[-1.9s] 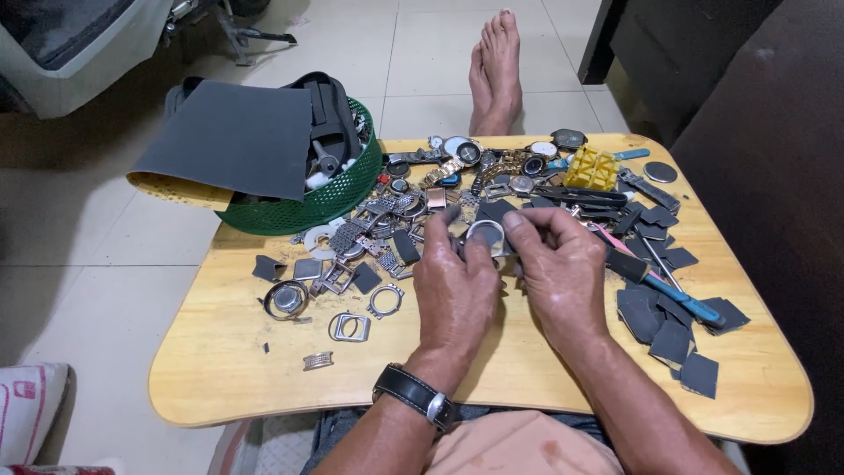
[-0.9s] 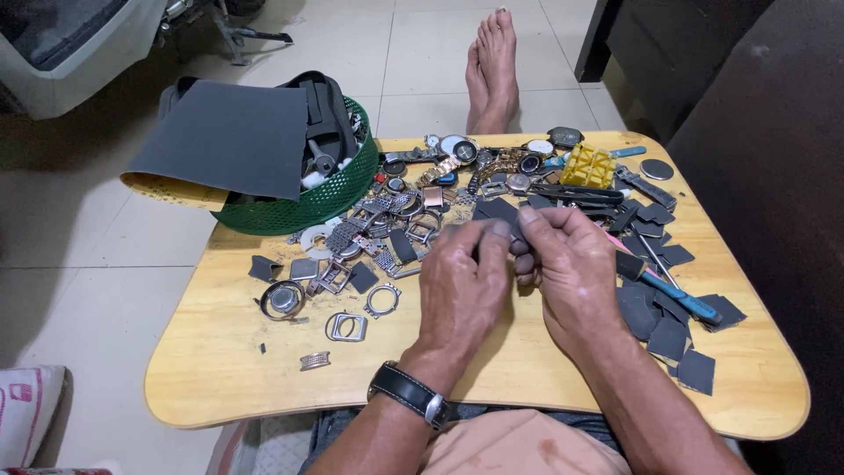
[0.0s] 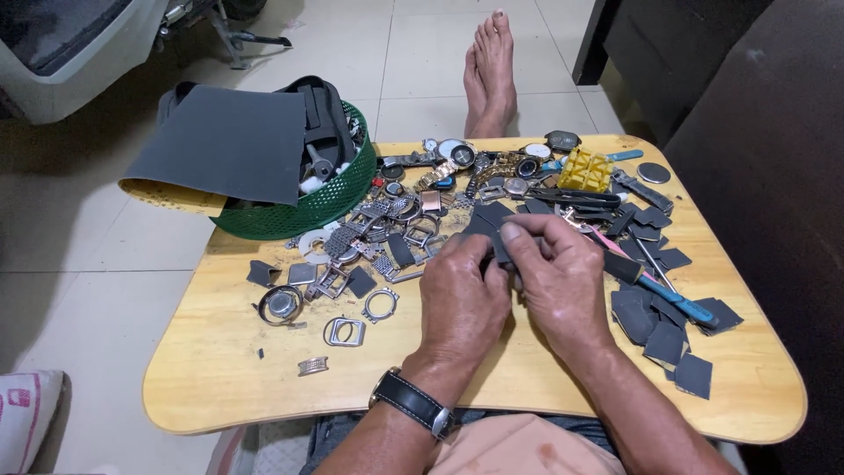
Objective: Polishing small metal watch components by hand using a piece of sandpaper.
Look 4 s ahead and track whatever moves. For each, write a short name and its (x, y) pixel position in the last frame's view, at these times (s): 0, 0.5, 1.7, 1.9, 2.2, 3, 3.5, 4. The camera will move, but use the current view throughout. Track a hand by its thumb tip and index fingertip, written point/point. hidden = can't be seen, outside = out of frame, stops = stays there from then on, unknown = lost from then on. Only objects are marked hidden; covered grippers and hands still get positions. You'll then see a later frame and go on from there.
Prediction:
small dark sandpaper piece: (500, 243) (502, 247) (518, 244) (529, 236) (522, 247) (518, 248) (517, 247) (507, 255)
right hand: (509, 230)/(509, 221) (511, 235)/(524, 217) (525, 228)/(531, 219) (537, 222)/(537, 216) (528, 229)/(529, 218) (527, 239)/(542, 215) (531, 235)/(548, 214) (521, 242)/(534, 219)

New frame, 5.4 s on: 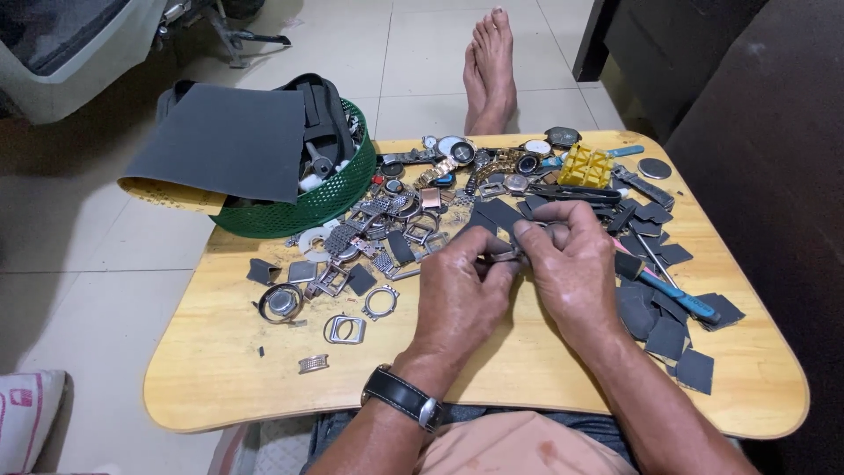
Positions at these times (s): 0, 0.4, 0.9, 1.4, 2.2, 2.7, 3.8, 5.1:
left hand: (508, 266)/(513, 256) (501, 264)/(503, 252) (497, 264)/(499, 252) (493, 260)/(497, 250) (495, 264)/(501, 253) (499, 262)/(500, 251) (518, 257)/(496, 226) (490, 239)/(503, 246)
right hand: (527, 228)/(537, 214) (526, 236)/(534, 222) (519, 237)/(522, 230) (514, 236)/(505, 229) (515, 233)/(507, 237) (520, 236)/(517, 227) (530, 228)/(541, 212) (517, 230)/(534, 213)

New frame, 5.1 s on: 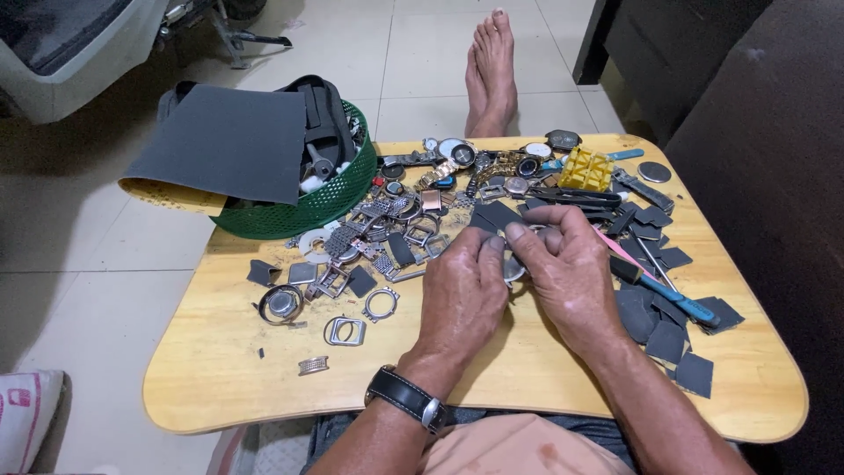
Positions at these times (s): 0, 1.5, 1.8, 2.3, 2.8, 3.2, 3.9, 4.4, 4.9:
small dark sandpaper piece: (510, 239) (500, 247) (502, 254) (504, 242) (493, 246) (500, 236) (496, 242) stops
left hand: (489, 242)/(502, 249) (474, 238)/(485, 239) (469, 238)/(480, 237) (472, 235)/(480, 239) (475, 234)/(480, 239) (479, 235)/(482, 241) (472, 236)/(482, 240) stops
right hand: (516, 233)/(533, 216) (503, 240)/(509, 221) (502, 246)/(506, 225) (509, 236)/(514, 224) (498, 241)/(509, 219) (506, 226)/(516, 211) (504, 234)/(507, 219) (497, 231)/(495, 221) (501, 234)/(499, 223)

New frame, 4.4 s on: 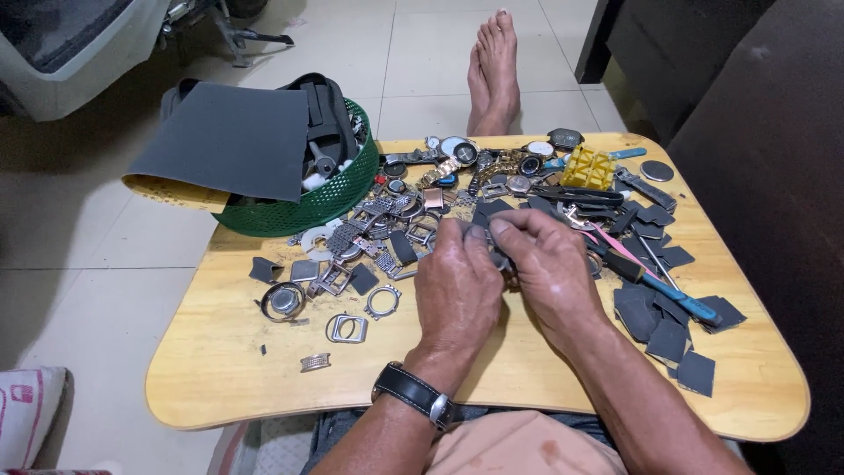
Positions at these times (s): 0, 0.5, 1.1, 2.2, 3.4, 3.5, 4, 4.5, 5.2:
small dark sandpaper piece: (494, 236) (498, 241) (504, 247) (508, 238) (500, 238) (503, 236) (516, 231) (503, 244) (515, 235)
left hand: (471, 232)/(481, 239) (469, 228)/(479, 235) (464, 224)/(480, 231) (488, 224)/(492, 229) (471, 234)/(480, 234) (472, 237)/(482, 234) (513, 241)/(506, 231) (477, 238)/(489, 237) (475, 234)/(487, 238)
right hand: (497, 229)/(495, 219) (501, 232)/(499, 221) (501, 236)/(496, 220) (513, 227)/(525, 209) (509, 230)/(520, 215) (510, 230)/(519, 218) (522, 222)/(529, 211) (509, 238)/(515, 225) (524, 221)/(535, 205)

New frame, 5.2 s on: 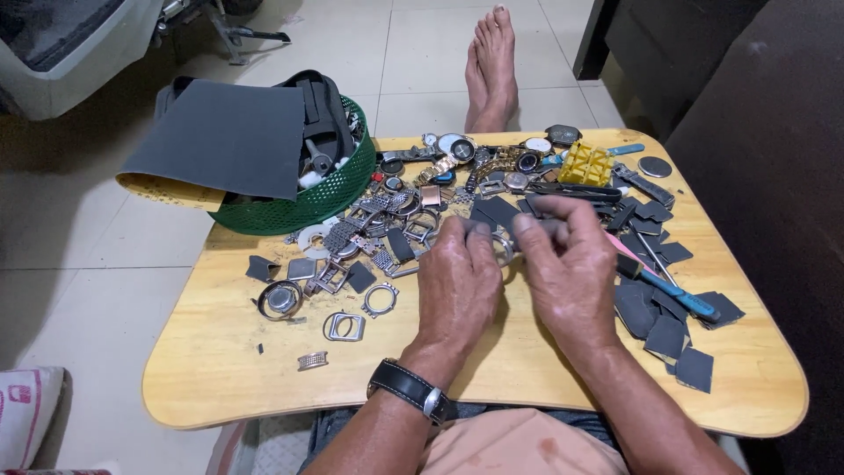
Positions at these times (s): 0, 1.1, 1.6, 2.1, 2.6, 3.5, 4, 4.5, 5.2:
round silver watch case: (500, 247) (493, 238) (508, 255) (518, 259) (518, 261) (514, 262) (509, 258) stops
small dark sandpaper piece: (516, 232) (499, 247) (507, 234) (514, 227) (510, 228) (507, 232) (509, 245) (516, 234) (518, 240)
left hand: (476, 231)/(487, 235) (472, 237)/(485, 225) (483, 242)/(497, 240) (502, 243)/(501, 227) (505, 259)/(503, 249) (502, 256)/(507, 252) (491, 247)/(498, 244) (498, 248)/(507, 245) (489, 245)/(498, 240)
right hand: (525, 218)/(536, 202) (502, 242)/(512, 218) (513, 228)/(517, 212) (518, 219)/(523, 210) (512, 217)/(524, 212) (513, 223)/(522, 211) (510, 237)/(522, 215) (519, 225)/(539, 217) (514, 235)/(522, 211)

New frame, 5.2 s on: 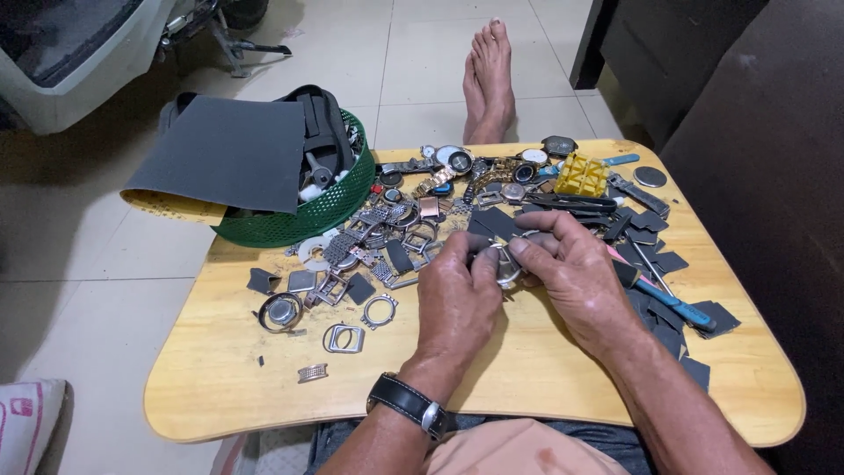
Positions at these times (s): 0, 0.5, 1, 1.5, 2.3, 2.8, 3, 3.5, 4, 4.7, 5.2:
round silver watch case: (505, 264) (511, 267) (516, 265) (496, 257) (500, 258) (513, 265) (518, 257) (511, 259) (518, 256) (525, 255) (517, 260)
small dark sandpaper piece: (514, 251) (512, 242) (514, 243) (505, 258) (516, 241) (516, 244) (530, 234) (520, 238) (531, 234) (531, 239) (518, 239)
left hand: (486, 255)/(495, 251) (492, 255)/(501, 252) (504, 270)/(512, 260) (484, 253)/(487, 244) (482, 245)/(490, 245) (503, 254)/(501, 247) (503, 259)/(506, 256) (503, 270)/(504, 266) (507, 268)/(509, 267) (503, 247)/(509, 238) (498, 252)/(489, 225)
right hand: (510, 246)/(518, 221) (511, 236)/(517, 222) (518, 235)/(526, 218) (507, 247)/(512, 233) (516, 234)/(520, 230) (522, 233)/(528, 229) (539, 223)/(546, 222) (524, 231)/(534, 228) (545, 221)/(556, 216) (539, 227)/(547, 219) (523, 225)/(531, 219)

